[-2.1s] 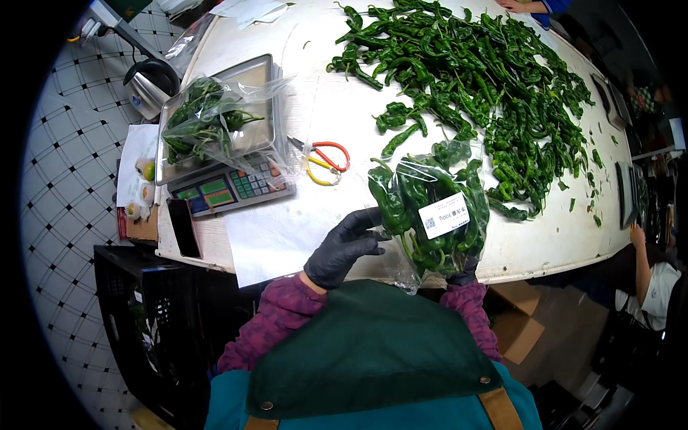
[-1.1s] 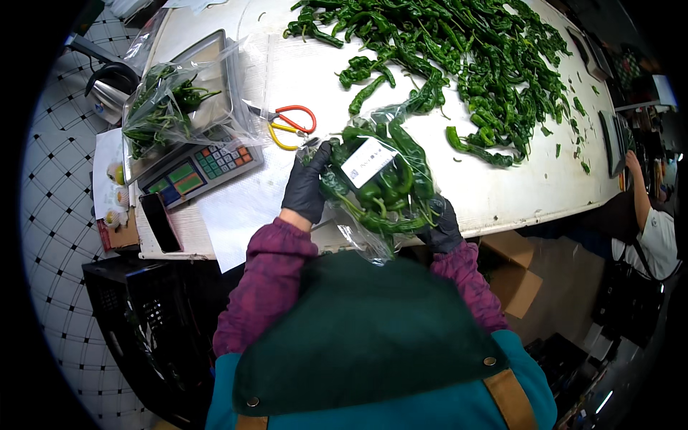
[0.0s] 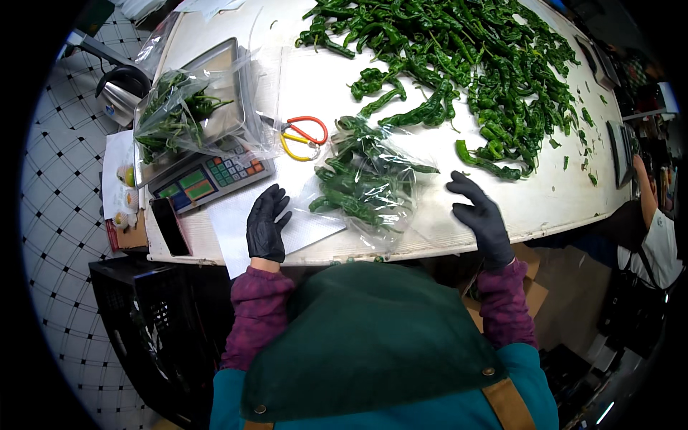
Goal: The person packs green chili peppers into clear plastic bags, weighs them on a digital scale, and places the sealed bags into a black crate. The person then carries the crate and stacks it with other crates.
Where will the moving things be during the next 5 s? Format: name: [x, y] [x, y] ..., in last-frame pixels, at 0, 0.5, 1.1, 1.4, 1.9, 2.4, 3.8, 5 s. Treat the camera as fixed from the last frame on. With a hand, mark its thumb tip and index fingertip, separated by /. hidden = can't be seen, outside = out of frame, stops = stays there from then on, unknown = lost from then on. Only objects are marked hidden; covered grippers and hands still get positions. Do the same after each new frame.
labeled clear bag of green peppers: [368, 181] [368, 183] [373, 201] [377, 198] [375, 197] [356, 145] [377, 184] [378, 178]
left hand: [267, 195]/[275, 187] [319, 188]/[305, 175] [311, 218]/[305, 201] [326, 200]/[320, 177] [379, 255]/[379, 221] [351, 200]/[311, 158] [316, 169]/[335, 154] [308, 191]/[326, 165]
right hand: [455, 211]/[453, 184] [422, 188]/[415, 190] [433, 187]/[428, 188] [430, 187]/[423, 191] [420, 183]/[409, 186] [456, 136]/[436, 146] [433, 169]/[410, 157] [443, 183]/[418, 154]

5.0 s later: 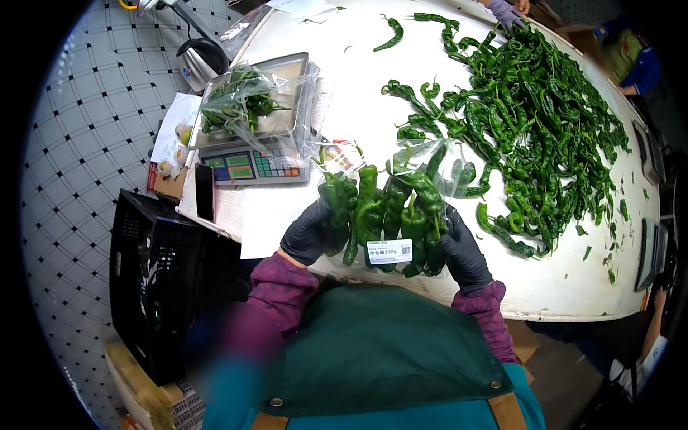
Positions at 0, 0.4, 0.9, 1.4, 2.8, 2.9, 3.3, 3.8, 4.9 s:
labeled clear bag of green peppers: [385, 213] [390, 228] [355, 243] [280, 257] [277, 246] [286, 246] [342, 241] [395, 243] [365, 242]
left hand: [323, 204]/[348, 189] [333, 250]/[350, 207] [276, 228]/[310, 221] [223, 253]/[237, 238] [227, 263]/[225, 234] [225, 263]/[227, 236] [272, 276]/[272, 255] [319, 266]/[325, 250] [303, 235]/[308, 235]
right hand: [441, 235]/[434, 204] [433, 247]/[426, 218] [409, 242]/[396, 227] [319, 259]/[315, 243] [316, 258]/[306, 238] [330, 259]/[321, 237] [383, 280]/[375, 252] [430, 285]/[420, 262] [404, 248]/[398, 234]

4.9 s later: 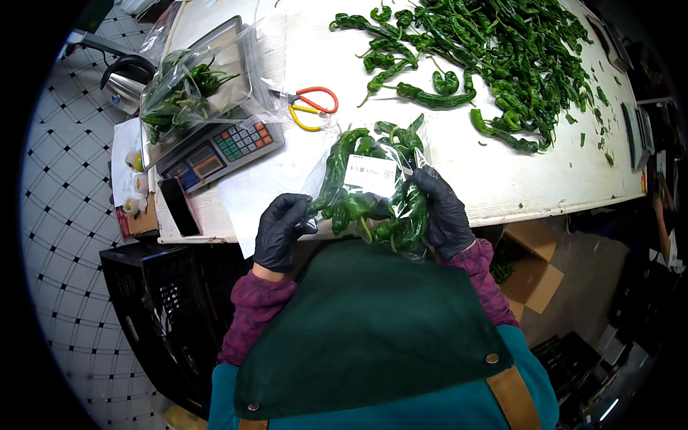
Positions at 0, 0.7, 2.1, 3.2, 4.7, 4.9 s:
labeled clear bag of green peppers: [372, 185] [273, 206] hidden [169, 308] stops
open clear bag of green peppers: [188, 92] [188, 92] [188, 92] [188, 92] [178, 103] [180, 100]
left hand: [302, 203]/[306, 201] [247, 273]/[240, 234] [249, 200]/[223, 174] [303, 171]/[285, 149] [302, 187]/[284, 160] [298, 193]/[282, 166]
right hand: [421, 174]/[408, 162] [313, 243]/[315, 188] [347, 171]/[335, 160] [188, 114]/[190, 107] [175, 143]/[174, 130] [181, 133]/[185, 122]

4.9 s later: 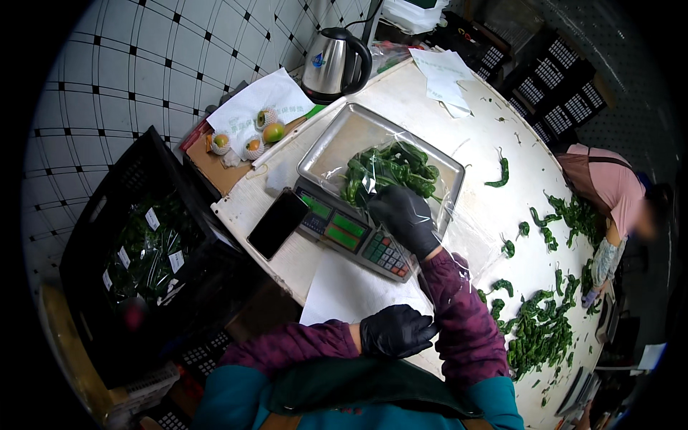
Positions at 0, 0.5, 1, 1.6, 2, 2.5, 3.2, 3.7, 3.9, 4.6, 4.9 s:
open clear bag of green peppers: [391, 175] [393, 188] [391, 185] [398, 189] [396, 190] [401, 165] [396, 179] stops
pile of loose green peppers: [542, 322] [542, 322] [542, 322] [542, 322] [542, 322] [542, 322] [542, 322] [542, 322] [542, 322] [553, 333] [581, 296]
left hand: [425, 343]/[436, 325] [345, 183]/[336, 167] [348, 163]/[354, 161] [371, 178]/[363, 168] [373, 174]/[367, 162] [369, 124]/[356, 120] [439, 291]/[430, 290] [354, 311]/[354, 312] [394, 335]/[398, 314] [504, 352]/[530, 328] [561, 297]/[574, 285]
right hand: [376, 206]/[382, 199] [399, 220]/[401, 205] [405, 218]/[403, 200] [421, 236]/[418, 216] [429, 221]/[432, 210] [474, 284]/[471, 274] [489, 260]/[515, 242] [436, 323]/[439, 317] [445, 349]/[453, 340] [500, 361]/[527, 350] [560, 314]/[573, 311]

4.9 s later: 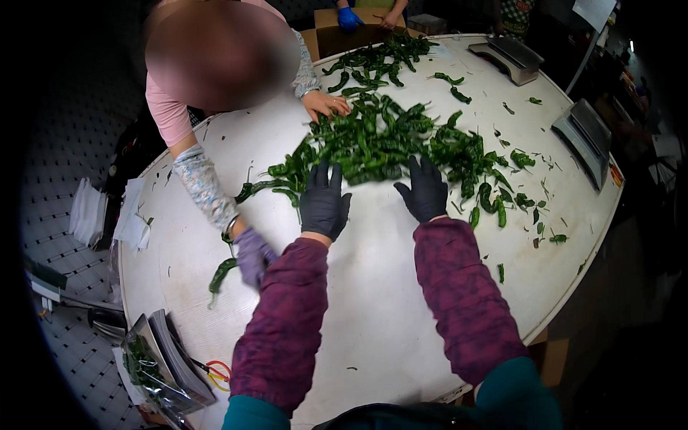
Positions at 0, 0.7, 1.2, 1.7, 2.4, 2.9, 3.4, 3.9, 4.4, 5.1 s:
open clear bag of green peppers: [146, 365] [146, 365] [146, 365] [146, 365] [194, 428] [321, 375] [322, 383] [319, 387] [313, 397] [320, 401]
pile of loose green peppers: [382, 145] [425, 118] [375, 114] [375, 114] [375, 114] [375, 114] hidden hidden hidden hidden
left hand: [348, 202]/[336, 171] [330, 265]/[304, 248] [292, 409]/[291, 406] outside/[200, 427] [110, 406]/[115, 406] [211, 384]/[225, 386] [243, 409]/[247, 408] [247, 411]/[250, 411] [242, 408]/[241, 408] [245, 405]/[252, 401]
right hand: [398, 192]/[410, 163] [422, 149]/[432, 137] [308, 326]/[301, 309] [198, 394]/[200, 375] [138, 426]/[127, 408] outside [345, 365]/[346, 360] [335, 382]/[337, 381] [346, 385]/[349, 385] [349, 373]/[348, 369]

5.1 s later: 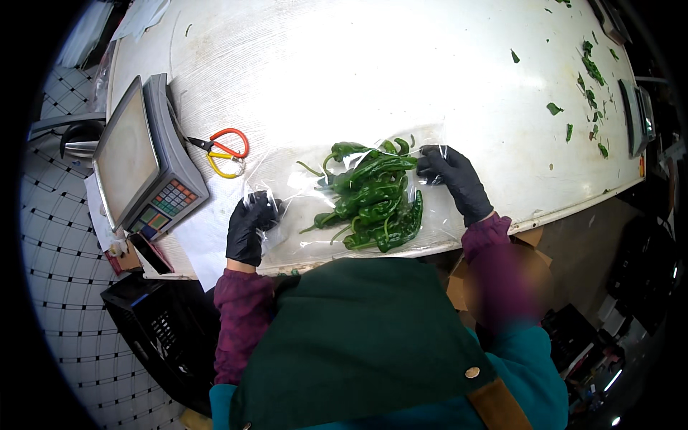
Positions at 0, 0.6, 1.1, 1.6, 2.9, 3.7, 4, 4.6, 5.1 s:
open clear bag of green peppers: [367, 197] [355, 152] [353, 153] [352, 154] [368, 153] [384, 172] [375, 177] [367, 178] [378, 166]
small curled green pepper: hidden hidden hidden hidden hidden hidden hidden [160, 282] [178, 249]
light green chili pepper: hidden hidden hidden hidden hidden hidden [315, 216] [284, 260] [524, 239]
left hand: [257, 198]/[265, 194] [242, 218]/[238, 202] [253, 201]/[248, 195] [258, 210]/[253, 198] [332, 193]/[347, 175] [332, 209]/[330, 205] [291, 253]/[291, 253] [273, 319]/[270, 309] [198, 243]/[183, 239]
right hand: [433, 153]/[422, 154] [469, 171]/[461, 161] [440, 157]/[434, 162] [441, 159]/[441, 161] [427, 190]/[437, 159] [452, 170]/[447, 172] [460, 184]/[461, 182] [375, 258]/[362, 201] [532, 233]/[530, 223]

